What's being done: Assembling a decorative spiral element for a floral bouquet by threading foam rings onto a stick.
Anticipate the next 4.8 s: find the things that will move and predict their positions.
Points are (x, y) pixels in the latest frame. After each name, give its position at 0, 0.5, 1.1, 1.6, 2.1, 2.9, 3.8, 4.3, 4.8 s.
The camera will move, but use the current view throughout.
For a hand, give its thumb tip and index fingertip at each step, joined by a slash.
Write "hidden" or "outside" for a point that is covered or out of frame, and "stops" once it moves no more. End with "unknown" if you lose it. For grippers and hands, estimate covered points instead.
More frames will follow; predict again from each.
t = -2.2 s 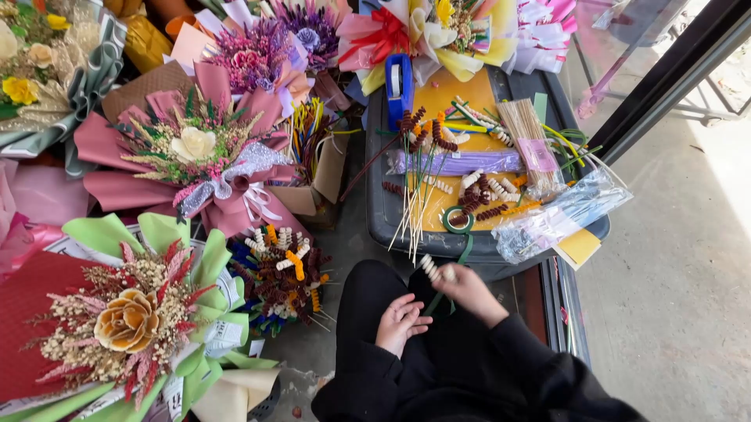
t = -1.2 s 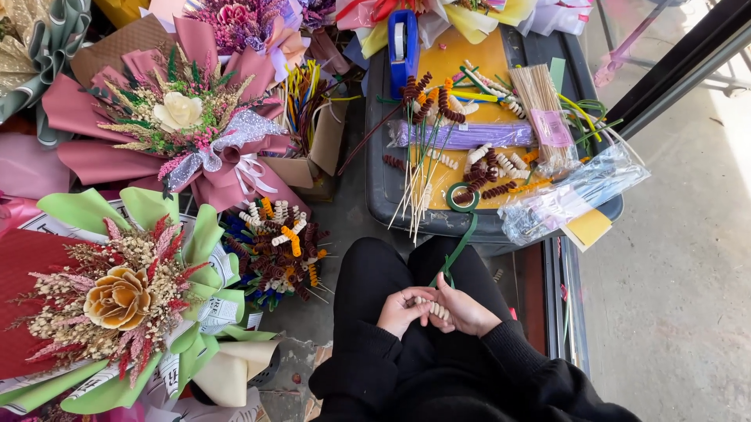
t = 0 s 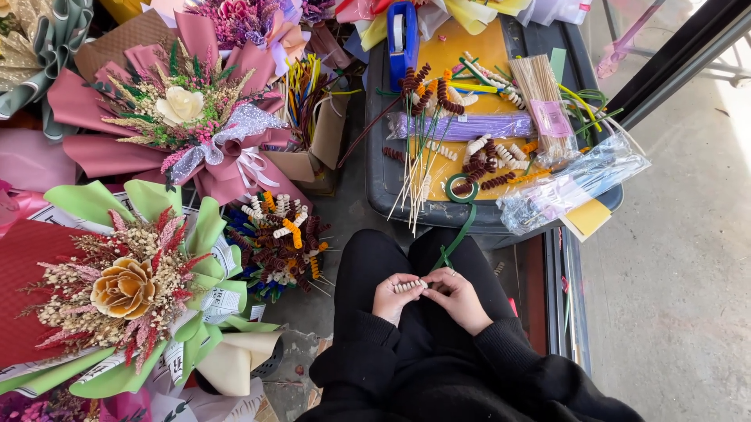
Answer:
cream spiral coil: (407, 286) (406, 288) (405, 289) (403, 288) (403, 288) (421, 267) (449, 196) stops
cream spiral coil: (426, 188) (426, 188) (426, 188) (426, 188) (426, 188) (426, 188) (426, 188) (420, 187) (432, 228)
left hand: (425, 287)/(417, 277) (427, 289)/(419, 280) (426, 290)/(419, 281) (425, 290)/(417, 280) (424, 290)/(417, 281) (421, 288)/(414, 263) (413, 277)/(414, 263) (410, 279)/(412, 267) (399, 266)/(412, 264)
right hand: (421, 292)/(422, 280) (423, 293)/(426, 294) (434, 290)/(428, 291) (434, 289)/(424, 287) (434, 289)/(427, 292) (444, 271)/(442, 271) (457, 192)/(454, 186) (418, 199)/(419, 171) (430, 247)/(435, 205)

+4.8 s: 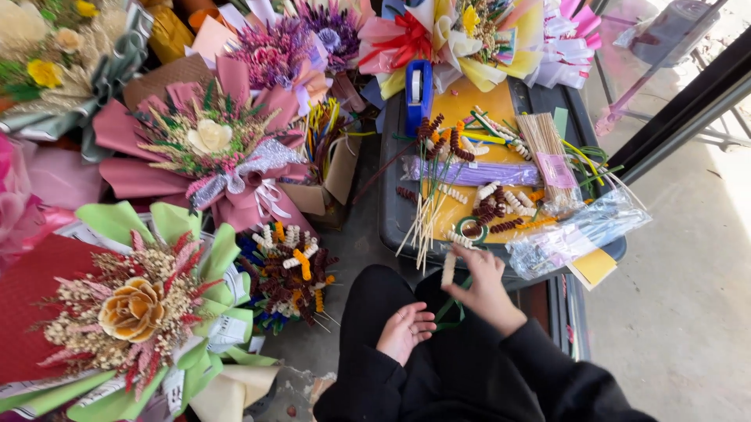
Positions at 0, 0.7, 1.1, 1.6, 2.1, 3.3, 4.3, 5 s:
cream spiral coil: (448, 270) (430, 331) (437, 333) (421, 319) stops
left hand: (413, 306)/(425, 305) (441, 341)/(440, 319) (446, 343)/(446, 327) (431, 320)/(428, 317) (437, 330)/(430, 320) stops
right hand: (445, 288)/(452, 247) (443, 334)/(437, 317) (445, 329)/(439, 311) (434, 338)/(435, 327) (440, 332)/(438, 327) (437, 335)/(439, 334) (447, 329)/(441, 332) (448, 331)/(440, 332)

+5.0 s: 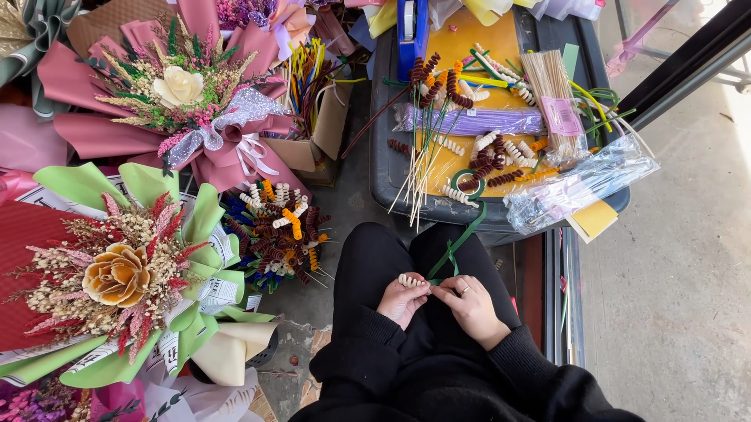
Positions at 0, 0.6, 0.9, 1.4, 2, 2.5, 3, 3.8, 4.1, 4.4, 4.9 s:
cream spiral coil: (411, 280) (408, 280) (411, 280) (410, 274) (406, 257) (404, 261) (411, 256) (387, 250) (391, 252) (416, 269) (421, 274)
thin wooden stick: hidden hidden hidden hidden hidden hidden (573, 191) (481, 268) (478, 277) (483, 333) (474, 286)
left hand: (431, 286)/(423, 278) (426, 283)/(419, 273) (428, 284)/(422, 273) (433, 279)/(430, 269) (422, 270)/(422, 266) (421, 272)/(422, 269) (423, 276)/(424, 268) (414, 255)/(408, 236) (424, 251)/(422, 239) (457, 268)/(456, 260) (450, 273)/(450, 274)
right hand: (442, 289)/(434, 290) (439, 287)/(437, 282) (444, 285)/(438, 281) (431, 288)/(432, 287) (571, 163)/(572, 161) (556, 150)/(561, 153) (583, 222)/(582, 229) (537, 307)/(534, 315) (527, 303)/(527, 313) (505, 289)/(488, 276) (474, 291)/(460, 278)

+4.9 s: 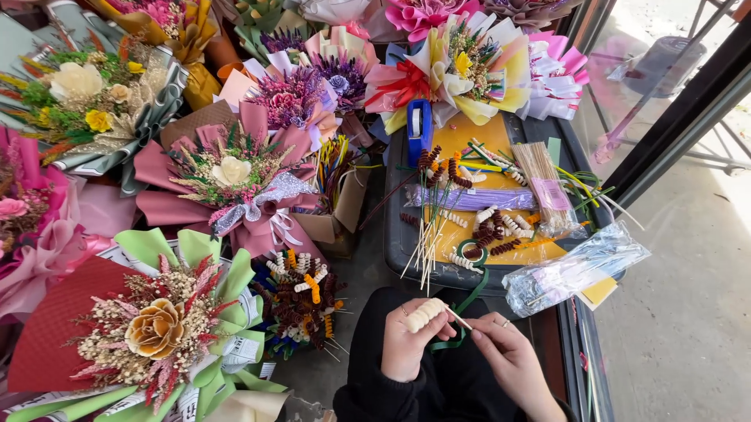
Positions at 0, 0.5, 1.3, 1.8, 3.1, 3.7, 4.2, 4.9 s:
cream spiral coil: (425, 314) (424, 313) (423, 314) (421, 336) hidden hidden hidden hidden
thin wooden stick: (472, 327) (471, 334) hidden hidden (510, 355) (499, 364) (491, 363) hidden
left hand: (449, 313)/(450, 314) (453, 319)/(451, 323) (449, 326)/(446, 317) (446, 339)/(444, 315) (410, 341)/(413, 343) (415, 351)/(418, 355) (422, 357)/(429, 356) (431, 370)/(421, 375)
right hand: (473, 334)/(460, 322) (472, 341)/(463, 332) (451, 333)/(447, 332) (445, 340)/(443, 347) (431, 349)/(435, 345) (433, 340)/(433, 334) (438, 344)/(433, 328) (436, 376)/(431, 380)

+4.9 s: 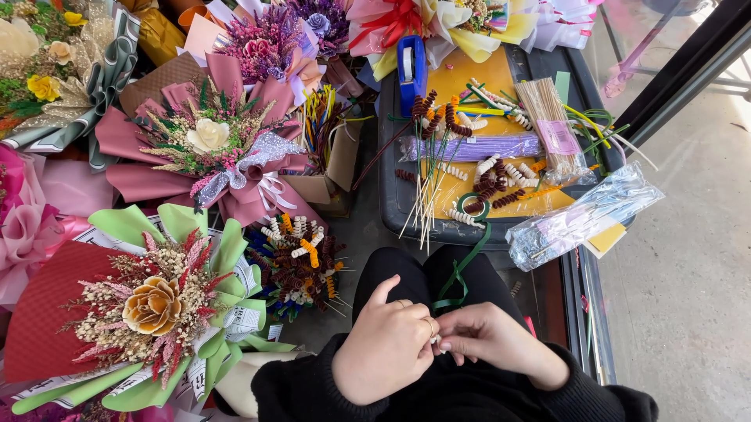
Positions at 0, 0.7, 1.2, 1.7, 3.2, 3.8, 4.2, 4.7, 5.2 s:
cream spiral coil: (462, 217) (462, 217) (462, 217) (462, 217) (462, 217) (462, 217) (462, 217) (459, 212) (489, 255)
cream spiral coil: hidden hidden hidden hidden (433, 280) (422, 276) (389, 274) (397, 273) (419, 280)
thin wooden stick: hidden hidden hidden (501, 338) hidden (462, 305) (440, 328) (441, 325) (453, 333)
left hand: (432, 341)/(422, 346) (427, 331)/(423, 327) (426, 327)/(426, 326) (424, 318)/(424, 320) (448, 297)/(449, 295) (455, 294)/(458, 292) (419, 287)/(428, 289) (422, 288)/(430, 288) (439, 293)/(442, 287)
right hand: (437, 346)/(433, 351) (436, 335)/(434, 329) (440, 331)/(436, 318) (442, 327)/(444, 306) (463, 301)/(480, 297) (463, 308)/(461, 289) (472, 237)/(471, 235) (461, 220)/(465, 209) (483, 280)/(475, 268)

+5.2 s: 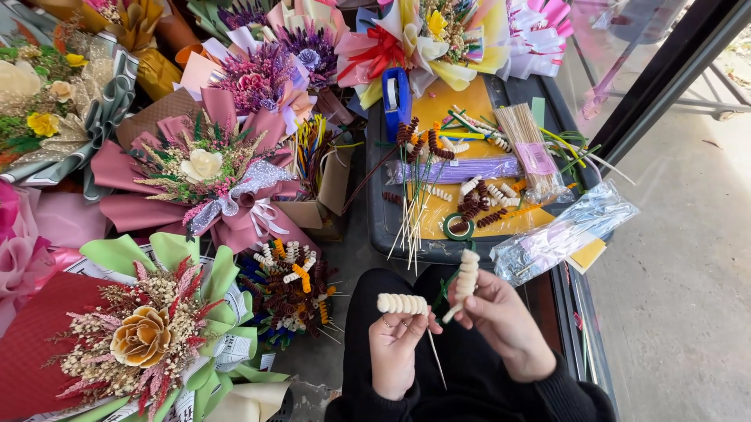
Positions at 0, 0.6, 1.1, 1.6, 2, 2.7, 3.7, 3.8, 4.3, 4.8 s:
cream spiral coil: (466, 277) (452, 284) (452, 290) (467, 300) (471, 306) (462, 301) (461, 301) (460, 302) (450, 301) (447, 304)
cream spiral coil: (402, 304) (415, 303) (417, 305) (429, 298) (432, 305) (423, 302) (421, 300) (420, 299) (417, 304) (417, 310)
left hand: (423, 316)/(425, 310) (440, 329)/(433, 318) (436, 323)/(436, 318) (445, 325)/(453, 321) (441, 323)/(444, 315) (436, 331)/(430, 322) (440, 337)/(427, 324) (440, 337)/(426, 323) (438, 333)/(440, 327) (449, 335)/(445, 304)
right hand: (463, 301)/(455, 290) (441, 310)/(445, 297) (438, 318)/(430, 300) (450, 325)/(440, 313) (453, 331)/(443, 332) (443, 326)/(420, 292) (440, 325)/(421, 294) (441, 324)/(420, 293) (436, 325)/(415, 297) (433, 331)/(420, 319)

